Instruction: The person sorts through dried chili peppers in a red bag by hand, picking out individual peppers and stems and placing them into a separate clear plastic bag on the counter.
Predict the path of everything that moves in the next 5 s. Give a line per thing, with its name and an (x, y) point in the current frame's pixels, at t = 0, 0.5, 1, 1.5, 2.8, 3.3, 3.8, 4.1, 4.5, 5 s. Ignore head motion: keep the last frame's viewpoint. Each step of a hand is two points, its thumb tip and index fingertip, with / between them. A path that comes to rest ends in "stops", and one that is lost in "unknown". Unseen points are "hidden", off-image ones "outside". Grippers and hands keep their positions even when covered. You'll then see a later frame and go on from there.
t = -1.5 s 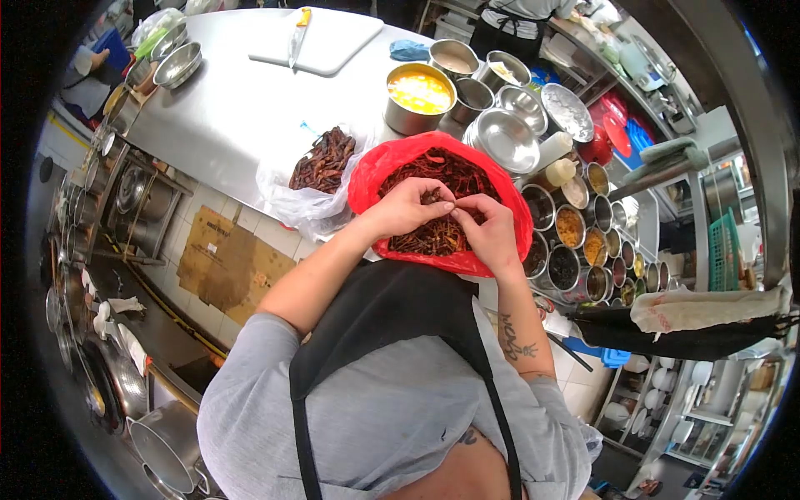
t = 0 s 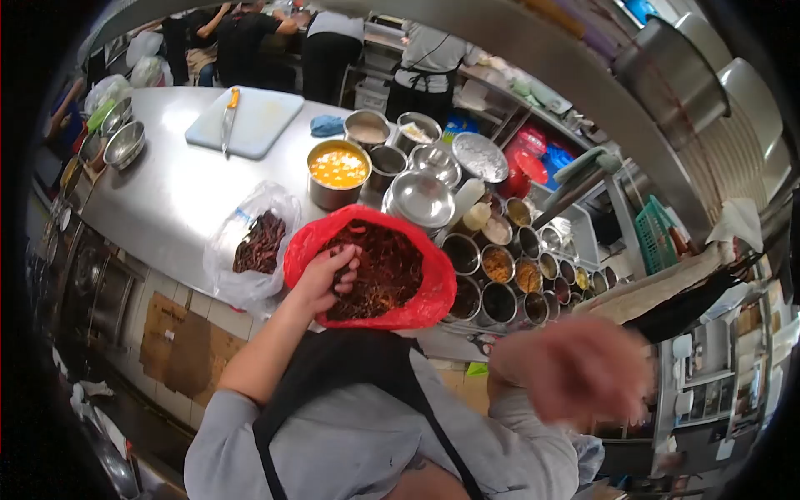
handful of dried chili peppers: (341, 275) (328, 272) (341, 259) (344, 252) (348, 276) (345, 275) (343, 258) (351, 265) (347, 257) (347, 266)
left hand: (350, 248)/(355, 254) (341, 245)/(336, 255) (363, 261)/(361, 263) (364, 250)/(360, 258) (361, 256)/(363, 264) (355, 251)/(354, 259) (361, 259)/(362, 259) (370, 270)/(368, 267) (369, 255)/(368, 255) (362, 250)/(359, 260)
right hand: (586, 369)/(585, 360) (372, 270)/(371, 265) (364, 253)/(365, 259) (370, 269)/(371, 264) unknown

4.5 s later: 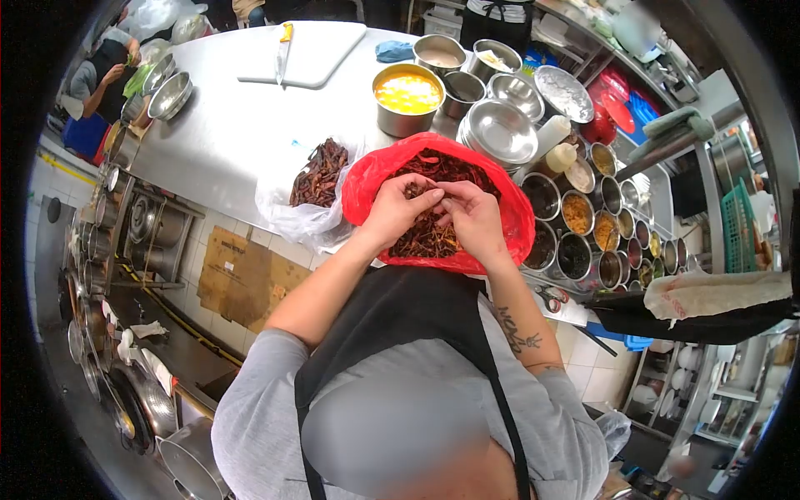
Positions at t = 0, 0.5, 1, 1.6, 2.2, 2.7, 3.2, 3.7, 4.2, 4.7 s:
handful of dried chili peppers: (415, 191) (414, 202) (413, 211) (406, 219) (404, 216) (390, 187) (420, 200) (438, 204) (433, 213) (343, 156)
left hand: (440, 191)/(439, 190) (432, 184)/(428, 195) (431, 186)/(427, 193) (423, 190)/(417, 199) (419, 197)/(418, 196) (410, 179)/(404, 183) (439, 207)/(433, 195) (459, 215)/(459, 209) (458, 233)/(458, 226) (352, 138)/(354, 146)
right hand: (445, 198)/(437, 189) (442, 211)/(441, 206) (746, 378)/(754, 378) unknown

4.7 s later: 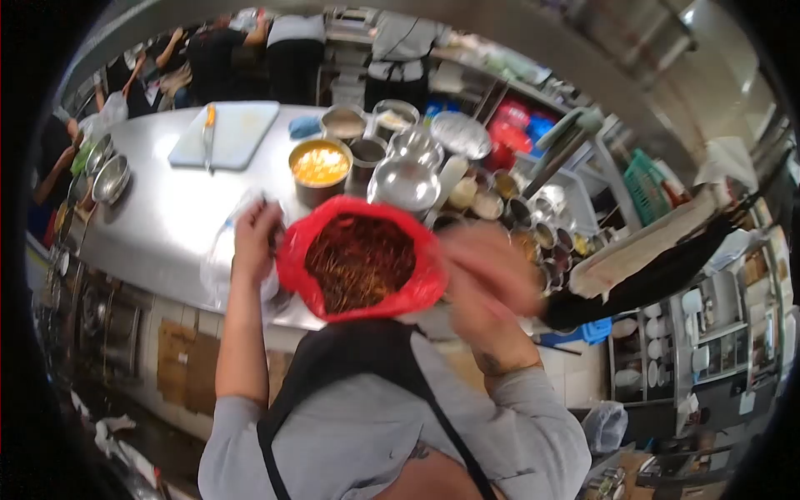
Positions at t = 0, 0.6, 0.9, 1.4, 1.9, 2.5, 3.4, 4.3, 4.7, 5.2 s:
handful of dried chili peppers: hidden hidden hidden hidden (351, 245) (354, 228) (366, 241) hidden hidden hidden
left hand: (277, 211)/(279, 217) (264, 250)/(259, 241) (269, 239)/(258, 226) (341, 245)/(339, 240) (348, 235)/(354, 243) (359, 228)/(360, 227) (367, 245)/(365, 239) (359, 246)/(357, 239) (366, 248)/(363, 243) (383, 239)/(386, 228)
right hand: (446, 261)/(444, 244) (373, 277)/(366, 268) (384, 245)/(381, 241) (363, 217)/(365, 214) (363, 254)/(361, 251) (380, 220)/(380, 219) (375, 236)/(375, 233) (677, 338)/(669, 319) unknown

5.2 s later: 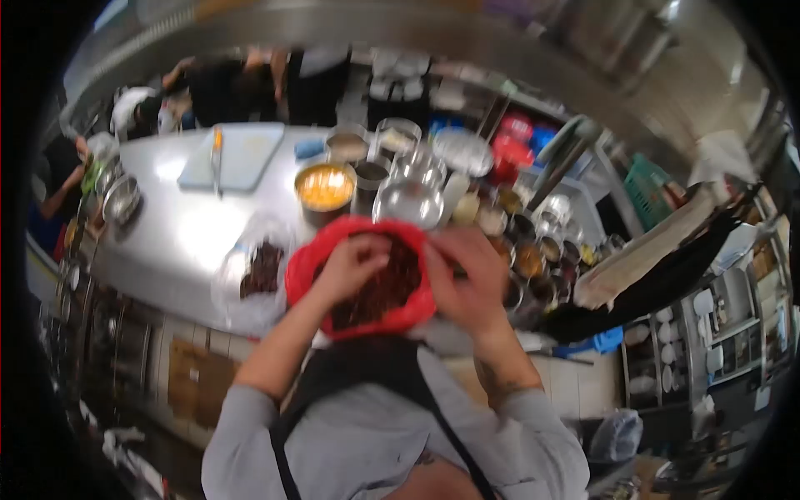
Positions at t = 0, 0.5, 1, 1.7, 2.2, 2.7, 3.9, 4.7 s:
handful of dried chili peppers: hidden (383, 270) (369, 255) (368, 257) hidden hidden (363, 262) (362, 267)
left hand: (386, 258)/(388, 247) (388, 275)/(396, 260) (377, 252)/(381, 251) (386, 260)/(381, 256) (357, 261)/(352, 256) (387, 281)/(396, 284) (377, 265)/(374, 261) (373, 263)/(375, 265)
right hand: (434, 249)/(434, 239) (391, 283)/(391, 272) (381, 256)/(379, 256) unknown

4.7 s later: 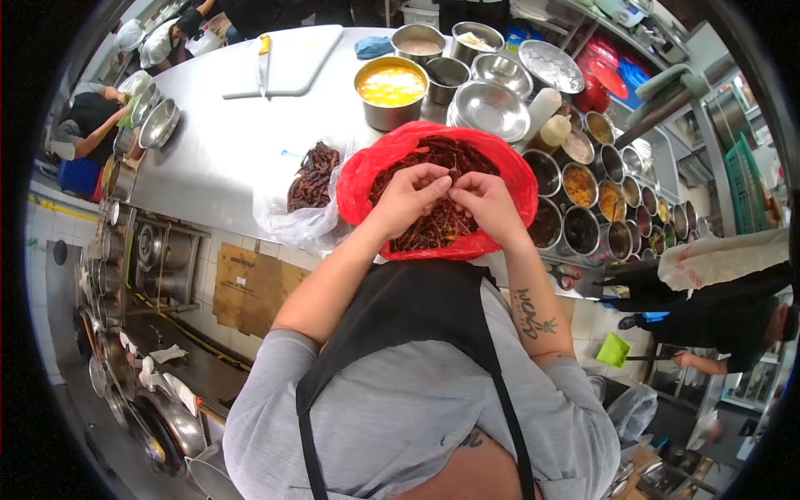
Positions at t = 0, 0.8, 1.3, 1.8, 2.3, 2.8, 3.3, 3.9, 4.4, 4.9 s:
handful of dried chili peppers: (432, 182) (444, 201) (442, 179) (440, 182) (438, 186) (405, 186) (417, 162) hidden hidden hidden
left hand: (447, 180)/(449, 182) (451, 206)/(450, 200) (461, 183)/(460, 178) (451, 189)/(452, 185) (449, 185)/(449, 185) (424, 192)/(416, 189) (430, 169)/(428, 159) (457, 176)/(452, 173) (438, 194)/(447, 187) (428, 189)/(436, 185)
right hand: (451, 192)/(452, 195) (465, 193)/(466, 203) unknown

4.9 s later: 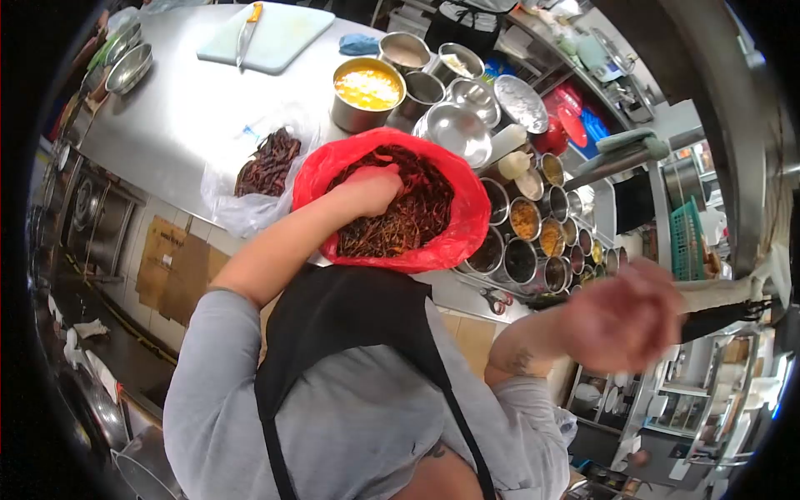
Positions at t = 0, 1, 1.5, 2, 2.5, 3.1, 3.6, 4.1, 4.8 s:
handful of dried chili peppers: hidden (394, 199) (361, 189) hidden hidden (395, 190) (388, 189) (372, 192) (353, 168)
left hand: (384, 198)/(392, 196) (396, 204)/(398, 197) (379, 170)/(381, 174) (386, 202)/(382, 193) (402, 190)/(399, 186) (407, 198)/(406, 197) (411, 189)/(410, 194) (376, 164)/(382, 178) (369, 165)/(371, 172)
right hand: (641, 330)/(663, 294) (408, 195)/(408, 197) (424, 186)/(419, 185) (420, 192)/(420, 194) unknown

